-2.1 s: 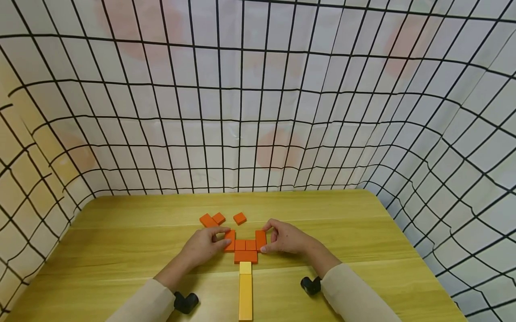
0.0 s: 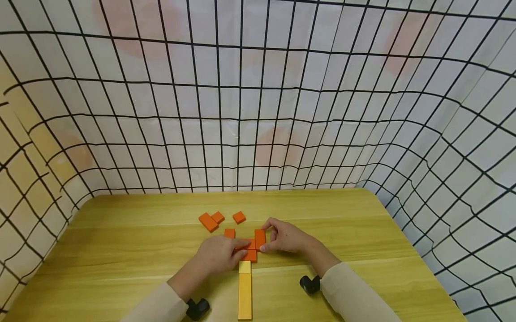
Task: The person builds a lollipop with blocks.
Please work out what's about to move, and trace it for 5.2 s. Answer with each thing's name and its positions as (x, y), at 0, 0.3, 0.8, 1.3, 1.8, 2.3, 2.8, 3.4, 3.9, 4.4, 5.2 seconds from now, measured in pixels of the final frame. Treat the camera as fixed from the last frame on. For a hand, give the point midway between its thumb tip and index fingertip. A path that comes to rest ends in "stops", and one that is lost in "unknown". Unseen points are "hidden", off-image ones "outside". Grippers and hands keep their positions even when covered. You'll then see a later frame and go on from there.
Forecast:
small orange square block: (218, 217) (218, 217) (218, 217) (218, 217) (217, 217) (220, 217) (234, 224) (245, 228) (250, 233) stops
left hand: (253, 246) (253, 247) (239, 227) (222, 216) (220, 219) (224, 220) (239, 226) (249, 228) (252, 230) (254, 231) (246, 217)

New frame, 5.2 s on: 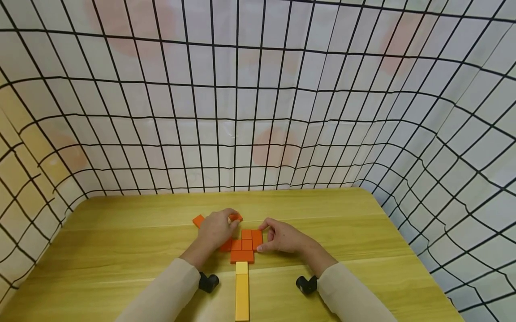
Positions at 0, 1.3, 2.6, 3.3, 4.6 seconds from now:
small orange square block: (236, 217) (238, 222) (237, 225) (236, 226) (237, 234)
left hand: (243, 218) (241, 218) (240, 222) (239, 224) (240, 232)

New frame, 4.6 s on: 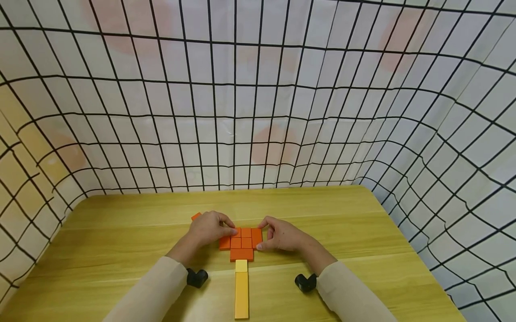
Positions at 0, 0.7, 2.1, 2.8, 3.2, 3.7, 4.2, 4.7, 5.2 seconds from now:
orange rectangular block: (197, 216) (197, 216) (197, 216) (197, 216) (197, 216) (202, 223) (202, 223) (206, 228) (210, 224)
left hand: (240, 230) (233, 225) (229, 237) (229, 236) (228, 233) (211, 223) (203, 223) (202, 230) (207, 229)

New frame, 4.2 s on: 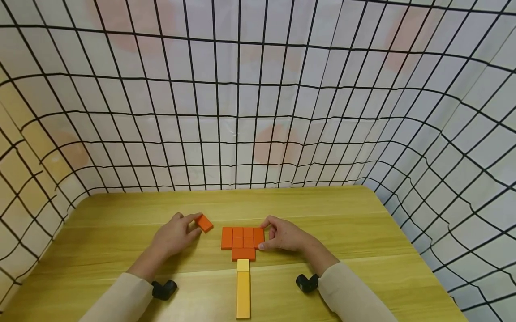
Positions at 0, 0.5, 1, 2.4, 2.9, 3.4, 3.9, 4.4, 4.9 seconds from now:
orange rectangular block: (204, 223) (208, 227) (212, 223) (239, 222) (243, 223) stops
left hand: (205, 222) (204, 229) (209, 228) (236, 218) (239, 219) (241, 220) (240, 220) (237, 219) (233, 219)

